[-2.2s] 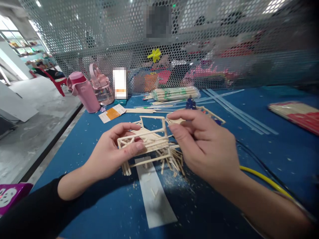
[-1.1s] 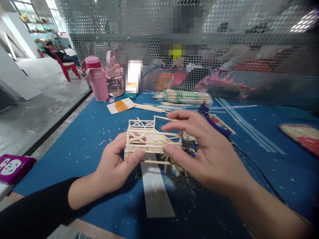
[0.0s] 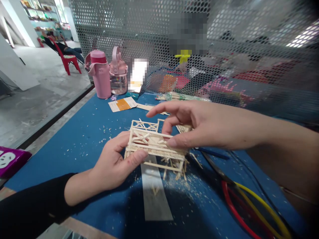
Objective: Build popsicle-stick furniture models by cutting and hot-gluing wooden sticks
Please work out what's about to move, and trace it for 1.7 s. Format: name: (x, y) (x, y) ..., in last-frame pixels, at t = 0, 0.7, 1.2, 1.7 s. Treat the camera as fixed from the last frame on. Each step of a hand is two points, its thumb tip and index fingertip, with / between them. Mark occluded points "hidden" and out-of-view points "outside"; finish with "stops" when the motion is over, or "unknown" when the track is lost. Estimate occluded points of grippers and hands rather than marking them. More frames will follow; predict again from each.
blue hot glue gun: (215, 127) (215, 127) (215, 127) (207, 126)

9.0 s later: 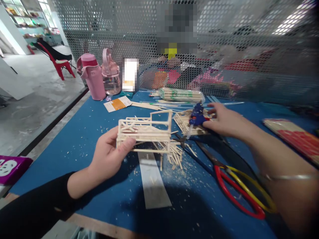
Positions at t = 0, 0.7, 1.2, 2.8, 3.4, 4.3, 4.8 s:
wooden stick bed model with railings: (145, 135) (132, 121) (135, 126) (138, 126) (138, 126) (145, 134) (142, 137)
short wooden stick piece: hidden hidden hidden hidden hidden (179, 137) (159, 144)
left hand: (134, 135)/(137, 130) (120, 123)/(126, 119) (124, 129)/(129, 124) (130, 129)/(134, 123) (130, 130)/(134, 124) (138, 141)/(140, 134) (143, 148)/(144, 139)
right hand: (204, 121)/(205, 107) (155, 161)/(152, 163) (162, 156)/(160, 162) (146, 138)/(144, 140) (153, 141)/(152, 143) (185, 138)/(177, 136) (164, 139)/(163, 141)

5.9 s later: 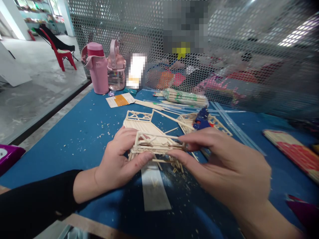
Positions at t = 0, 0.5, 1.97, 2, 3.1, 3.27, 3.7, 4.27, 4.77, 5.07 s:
wooden stick bed model with railings: (149, 138) (149, 138) (137, 122) stops
scissors with red and yellow handles: (232, 183) (232, 183) (232, 183) (232, 183) (232, 183) (232, 183) (223, 177) (252, 210) (186, 181) (184, 188)
short wooden stick piece: (167, 146) (166, 146) (159, 165) (159, 165) (167, 171) (170, 175) (168, 166) (168, 168) (165, 161) hidden
left hand: (152, 154)/(152, 146) (152, 154)/(154, 145) (151, 167)/(152, 168) (154, 170)/(154, 171) (170, 174)/(176, 167) (171, 177)/(175, 175) (170, 166)/(164, 177) (177, 169)/(167, 170) (178, 156)/(169, 159) (174, 165)/(164, 165)
right hand: (170, 145)/(175, 140) (172, 144)/(175, 144) (163, 169)/(161, 173) (164, 168)/(162, 173) (173, 171)/(167, 174) (171, 176)/(165, 178) (231, 186)/(225, 177) (235, 213)/(221, 180) (164, 183)/(168, 158) (160, 193)/(165, 161)

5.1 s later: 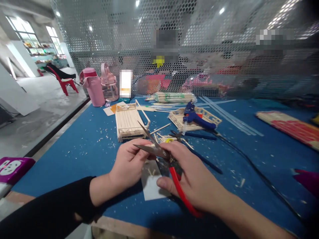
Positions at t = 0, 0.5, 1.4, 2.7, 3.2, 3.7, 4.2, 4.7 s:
scissors with red and yellow handles: (170, 164) (172, 171) (171, 164) (184, 152) (190, 153) (194, 158) (187, 153) (186, 155)
short wooden stick piece: hidden hidden hidden (163, 155) (164, 155) (168, 162) (162, 159) (163, 158)
left hand: (157, 144)/(153, 151) (154, 150)/(158, 157) (157, 148)/(154, 147) (162, 158)/(163, 159) (160, 155)/(165, 156) (177, 160)/(170, 166) (172, 160)/(165, 166) (169, 155)/(164, 166)
right hand: (154, 176)/(155, 149) (164, 169)/(157, 158) (167, 164)/(159, 148) (160, 155)/(164, 144) (164, 152)/(167, 141) (167, 155)/(169, 143) (164, 156)/(167, 144) (164, 155)/(166, 145)

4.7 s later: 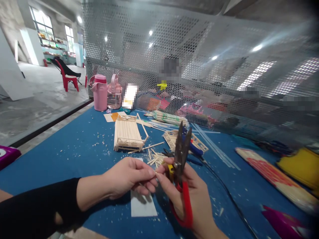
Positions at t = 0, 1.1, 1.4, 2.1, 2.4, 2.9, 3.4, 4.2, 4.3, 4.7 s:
scissors with red and yellow handles: (180, 174) (163, 178) (162, 179) (162, 181) (162, 181) (169, 176) (161, 179) (166, 174) (165, 175) (162, 178)
short wooden stick piece: (156, 173) hidden hidden hidden hidden (145, 161) (145, 163) (145, 166) (143, 168) hidden
left hand: (162, 172)/(156, 181) (151, 163)/(151, 164) (150, 163)/(152, 164) (146, 164)/(153, 167) (147, 162)/(151, 167) (149, 154)/(147, 160) (149, 162)/(152, 168) (149, 156)/(149, 162) (148, 156)/(149, 162) (147, 159)/(150, 168)
right hand: (157, 171)/(161, 162) (148, 185)/(154, 163) (147, 187)/(153, 163) (150, 188)/(153, 166) (149, 185)/(152, 168) (151, 182)/(155, 159) (146, 186)/(152, 164) (150, 180)/(152, 161) (150, 183)/(152, 160) (148, 190)/(151, 164)

